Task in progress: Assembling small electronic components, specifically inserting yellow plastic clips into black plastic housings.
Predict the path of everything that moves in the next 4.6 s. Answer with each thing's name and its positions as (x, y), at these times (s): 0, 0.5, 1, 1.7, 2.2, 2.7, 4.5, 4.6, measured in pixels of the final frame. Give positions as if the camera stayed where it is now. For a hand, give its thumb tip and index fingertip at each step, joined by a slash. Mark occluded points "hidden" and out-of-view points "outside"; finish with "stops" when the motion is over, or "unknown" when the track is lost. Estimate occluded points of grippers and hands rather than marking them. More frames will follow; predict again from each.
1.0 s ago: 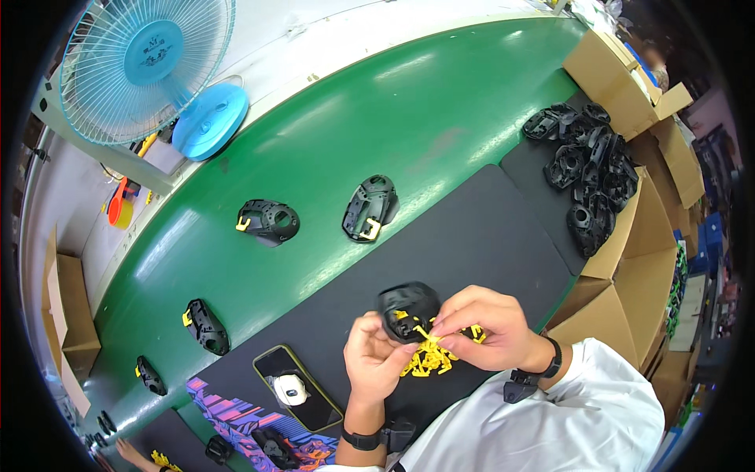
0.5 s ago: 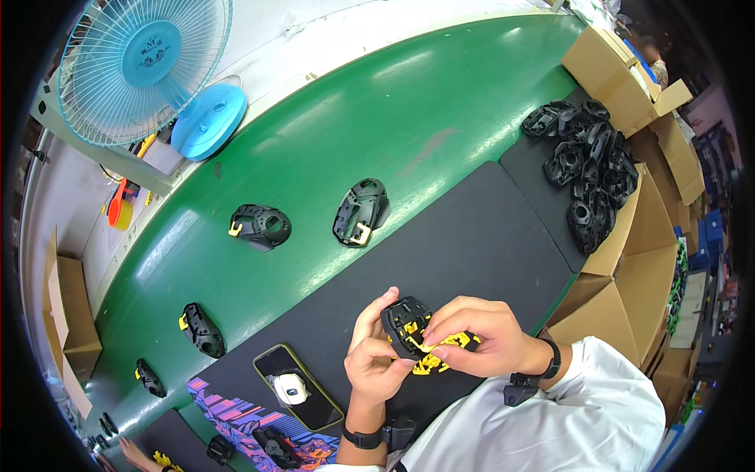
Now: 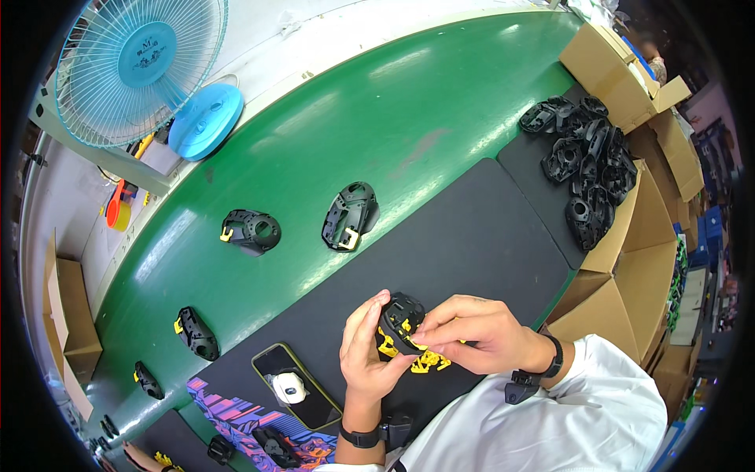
black plastic mouse housing: (402, 322) (403, 323) (386, 316) (457, 240) (343, 196) stops
yellow plastic clip: (419, 346) (420, 351) (403, 336) (437, 235) (317, 200) stops
black plastic mouse housing: (584, 222) (584, 222) (584, 222) hidden hidden (588, 201) (453, 318) (449, 316)
left hand: (423, 347)/(377, 300) (432, 353)/(377, 326) (413, 350)/(349, 308) (396, 307)/(393, 293) (411, 297)/(412, 289) (389, 302)/(394, 299) (454, 287)/(451, 250) (450, 288)/(449, 251)
right hand: (434, 346)/(419, 339) (441, 352)/(419, 357) (441, 344)/(412, 329) (465, 275)/(474, 219) (482, 293)/(465, 259) (587, 224)/(595, 192) (463, 339)/(461, 295) (458, 336)/(455, 298)

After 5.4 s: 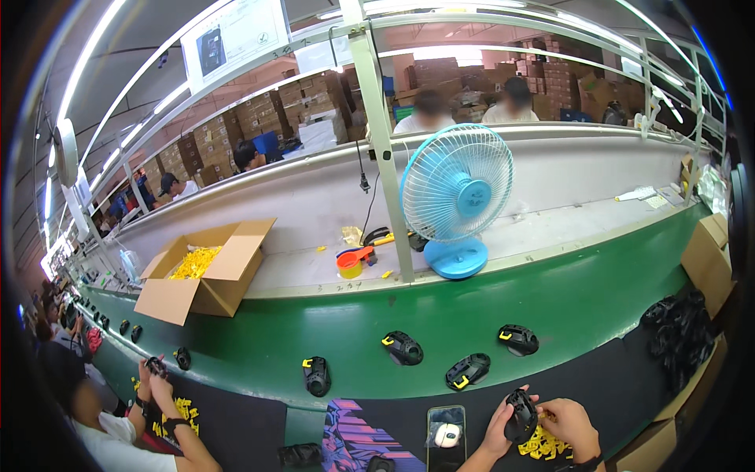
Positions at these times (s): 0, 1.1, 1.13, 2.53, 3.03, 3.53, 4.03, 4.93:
black plastic mouse housing: (520, 417) (537, 397) (537, 397) (560, 405) stops
yellow plastic clip: hidden hidden hidden (576, 409) (571, 408) (568, 409) (567, 409) (561, 413)
left hand: (511, 404)/(525, 388) (535, 403)/(520, 380) (535, 403)/(520, 379) (568, 421)/(551, 386) (568, 421)/(553, 387) (571, 423)/(554, 389) (569, 421)/(554, 388) (564, 418)/(544, 393)
right hand: (543, 417)/(542, 410) (570, 408)/(568, 404) (569, 408)/(567, 405) (578, 414)/(578, 401) (575, 416)/(575, 404) (573, 417)/(571, 405) (571, 418)/(571, 404) (569, 421)/(565, 409)

